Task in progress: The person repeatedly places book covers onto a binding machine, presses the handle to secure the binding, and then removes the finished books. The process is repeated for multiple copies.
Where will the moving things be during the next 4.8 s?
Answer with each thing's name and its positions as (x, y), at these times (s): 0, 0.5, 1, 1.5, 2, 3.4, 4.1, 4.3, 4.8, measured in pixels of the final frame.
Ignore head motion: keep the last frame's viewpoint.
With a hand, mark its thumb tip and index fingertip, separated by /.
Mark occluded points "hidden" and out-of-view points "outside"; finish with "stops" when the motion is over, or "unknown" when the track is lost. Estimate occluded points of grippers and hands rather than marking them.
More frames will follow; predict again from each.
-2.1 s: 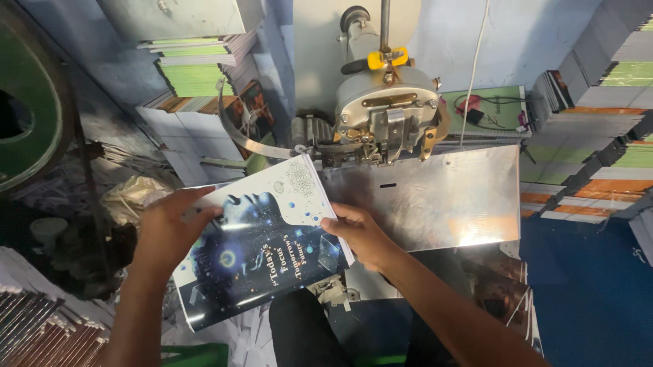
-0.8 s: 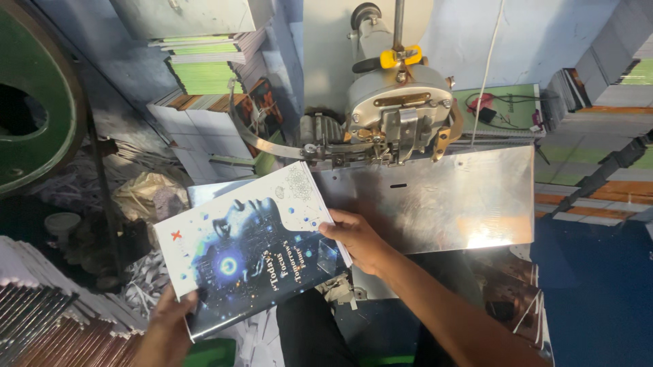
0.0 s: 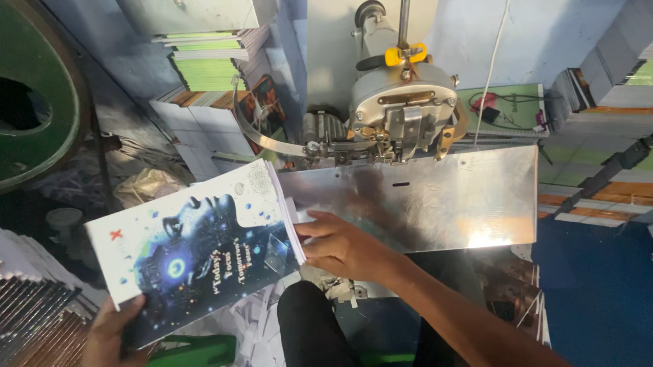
blue and white notebook with a face on the cover: (196, 255) (179, 224) (202, 214) (197, 197) (239, 223) (343, 216) (355, 216) (356, 216) (365, 216)
left hand: (141, 300)/(146, 280) (46, 270)/(82, 254) (118, 218)/(123, 216) (117, 196)/(120, 193) (175, 201)/(175, 206) (282, 188)/(270, 197) (296, 190)/(284, 199) (297, 188)/(285, 197) (305, 195)/(298, 181)
right hand: (307, 265)/(300, 257) (274, 231)/(269, 227) (290, 212)/(282, 208) (285, 210)/(277, 206) (297, 191)/(307, 202) (399, 174)/(413, 182) (415, 186)/(418, 156) (416, 186)/(420, 156) (424, 186)/(429, 154)

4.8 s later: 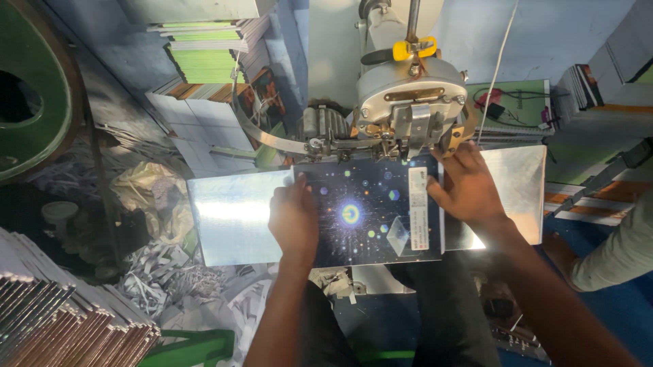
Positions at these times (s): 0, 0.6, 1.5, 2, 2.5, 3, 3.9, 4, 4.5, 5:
blue and white notebook with a face on the cover: (369, 211) (401, 208) (437, 201) (457, 201) (456, 205) (509, 202) (632, 259) (626, 257) (585, 251) (514, 259)
left hand: (308, 189)/(301, 175) (339, 190)/(335, 173) (374, 202)/(372, 174) (391, 203)/(389, 174) (391, 206)/(388, 173) (399, 206)/(374, 174) (403, 211)/(376, 176) stops
right hand: (430, 182)/(436, 149) (435, 187)/(436, 148) (430, 176)/(436, 147) (447, 174)/(456, 149) (461, 185)/(451, 150) (522, 180)/(513, 150) (644, 268)/(644, 267) (628, 264)/(624, 259) (573, 266)/(566, 250) (523, 278)/(545, 256)

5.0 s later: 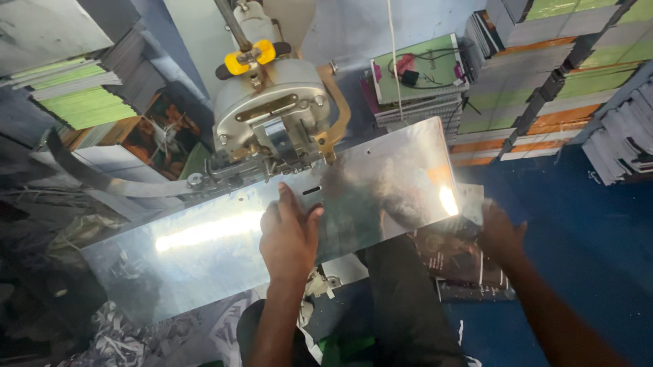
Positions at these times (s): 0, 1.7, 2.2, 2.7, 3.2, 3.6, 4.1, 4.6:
blue and white notebook with a face on the cover: (461, 212) hidden hidden (374, 271) stops
blue and white notebook with a face on the cover: hidden outside outside outside outside outside (128, 318) (142, 299)
left hand: (321, 211)/(280, 185) outside outside outside outside outside (24, 338)/outside (19, 350)/(37, 351)
right hand: (472, 229)/(487, 202) (334, 158)/(347, 141) (336, 160)/(347, 141) (158, 286)/(158, 259) outside (134, 315)/(124, 301) (206, 272)/(197, 261) (226, 259)/(217, 248)

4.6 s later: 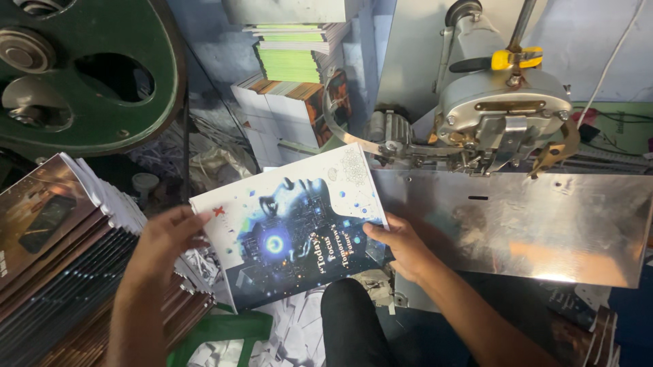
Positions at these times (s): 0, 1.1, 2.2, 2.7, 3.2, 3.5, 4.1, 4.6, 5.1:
blue and white notebook with a face on the cover: (293, 227) (272, 224) (244, 220) (267, 201) (306, 212) (311, 209) (323, 215) (373, 217) (416, 222)
left hand: (211, 219)/(213, 227) (227, 283)/(218, 258) (189, 266)/(193, 258) (180, 179)/(193, 186) (239, 184)/(237, 182) (243, 178)/(241, 177) (261, 178)/(259, 178) (307, 178)/(303, 182) (348, 181)/(344, 189)
right hand: (367, 228)/(357, 216) (340, 235)/(339, 207) (335, 268)/(322, 252) (331, 208)/(325, 198) (361, 188)/(359, 193) (369, 184)/(378, 204) (384, 190)/(387, 203) (439, 190)/(442, 201) (492, 198)/(515, 195)

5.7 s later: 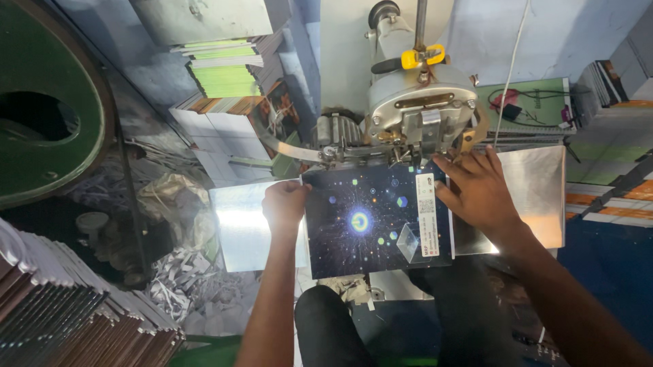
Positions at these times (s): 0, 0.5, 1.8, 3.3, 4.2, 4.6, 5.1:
blue and white notebook with a face on the cover: (377, 219) (398, 215) (467, 210) (543, 190) outside (638, 253) (539, 262)
left hand: (308, 187)/(302, 191) (329, 192)/(327, 183) (395, 202)/(397, 175) (409, 221)/(399, 185) stops
right hand: (438, 188)/(438, 157) (441, 185)/(445, 151) (428, 191)/(440, 155) (547, 178)/(543, 163) outside (617, 259)/(606, 250) (562, 280)/(558, 256)

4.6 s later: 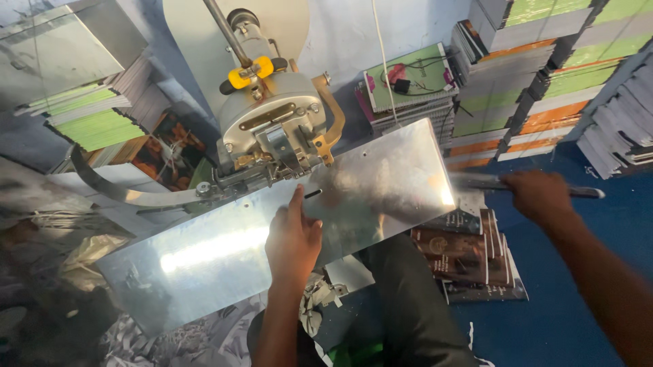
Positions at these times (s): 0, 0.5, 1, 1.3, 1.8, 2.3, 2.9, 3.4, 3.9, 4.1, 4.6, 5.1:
blue and white notebook with a face on the cover: (520, 186) (457, 214) (442, 226) (442, 226) (442, 226) (442, 226) (442, 226) (442, 226) (442, 226) (442, 226) hidden hidden
left hand: (319, 226)/(300, 189) (320, 226)/(298, 189) (319, 225)/(299, 190) (316, 228)/(298, 192) (289, 246)/(279, 240) (218, 284)/(208, 281) outside outside outside outside outside outside
right hand: (512, 193)/(504, 187) (481, 223)/(474, 202) (451, 136)/(451, 119) (375, 171)/(369, 153) (300, 218)/(285, 204) (245, 233)/(224, 207) (234, 237)/(215, 207) (230, 239)/(209, 208) (210, 255)/(195, 229) (154, 299)/(145, 271) outside (34, 366)/(32, 352)

